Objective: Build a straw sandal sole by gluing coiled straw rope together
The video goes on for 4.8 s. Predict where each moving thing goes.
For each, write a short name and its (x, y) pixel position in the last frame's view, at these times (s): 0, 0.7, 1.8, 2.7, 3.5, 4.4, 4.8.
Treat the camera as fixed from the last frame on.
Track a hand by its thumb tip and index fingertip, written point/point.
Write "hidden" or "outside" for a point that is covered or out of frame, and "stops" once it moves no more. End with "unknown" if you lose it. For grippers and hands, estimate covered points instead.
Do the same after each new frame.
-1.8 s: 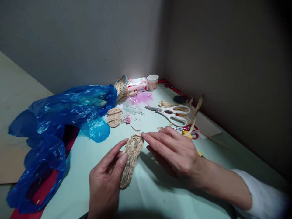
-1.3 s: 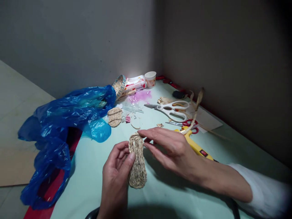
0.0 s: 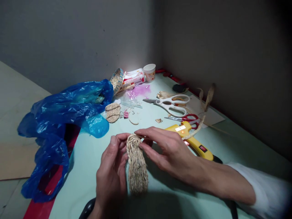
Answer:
coiled straw sandal sole with rope tail: (137, 164) (142, 164) (140, 159) (144, 150) (143, 147) (106, 144) (100, 147)
left hand: (115, 133)/(130, 134) (144, 147)/(139, 138) (143, 146)/(137, 139) (140, 146)/(138, 137) (141, 146)/(142, 137) (107, 133)/(108, 130) (103, 136)/(103, 132)
right hand: (141, 145)/(134, 136) (141, 141)/(135, 137) (144, 130)/(140, 132) (148, 125)/(142, 114) (147, 127)/(141, 121) (177, 131)/(168, 123) (187, 158)/(176, 157)

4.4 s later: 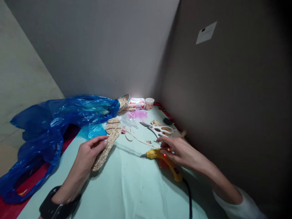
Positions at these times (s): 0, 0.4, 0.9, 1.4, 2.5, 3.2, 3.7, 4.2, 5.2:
coiled straw sandal sole with rope tail: (106, 149) (102, 150) (108, 168) (131, 191) (137, 196) (141, 195) (143, 204) (147, 205) (151, 216)
left hand: (111, 140)/(110, 138) (109, 141)/(107, 138) (108, 157)/(106, 144) (129, 179)/(124, 164) (137, 164)/(133, 168) (125, 159)/(132, 159) (130, 169)/(128, 178) (130, 171)/(130, 167) (134, 177)/(134, 182)
right hand: (161, 150)/(157, 144) (164, 164)/(158, 165) (179, 157)/(167, 146) (140, 158)/(132, 153) (141, 166)/(136, 168) (141, 179)/(138, 168) (141, 183)/(135, 174) (142, 186)/(135, 178) (143, 196)/(135, 190)

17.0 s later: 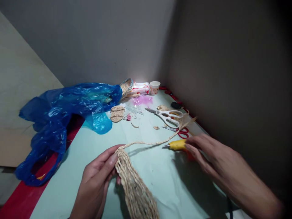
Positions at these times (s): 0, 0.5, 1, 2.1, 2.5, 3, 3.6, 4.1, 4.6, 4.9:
coiled straw sandal sole with rope tail: (136, 187) (130, 176) (122, 170) (118, 168) (114, 173) (127, 177) (133, 183) (141, 170) (146, 156) (140, 159)
left hand: (123, 153)/(124, 146) (121, 145)/(121, 138) (116, 142)/(117, 139) (110, 143)/(115, 140) (103, 143)/(108, 139) (98, 145)/(108, 140) (119, 148)/(117, 144) (101, 142)/(121, 132) (113, 142)/(120, 134) (123, 149)/(126, 145)

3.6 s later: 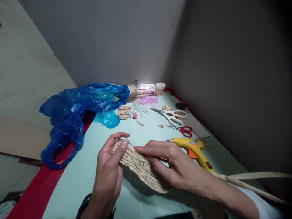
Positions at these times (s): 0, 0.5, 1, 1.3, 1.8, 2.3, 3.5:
coiled straw sandal sole with rope tail: (141, 167) (146, 158) (152, 148) (148, 150) (146, 155) (144, 153) (140, 158)
left hand: (131, 137)/(127, 135) (117, 130)/(131, 125) (126, 131)/(130, 127) (134, 138)/(135, 136) (139, 143)/(140, 144) (139, 140)/(139, 142) (126, 139)/(122, 135)
right hand: (150, 157)/(132, 155) (159, 149)/(142, 146) (171, 145)/(154, 134) (167, 150)/(150, 140) (152, 144)/(145, 137) (152, 146)/(145, 135) (156, 154)/(152, 138)

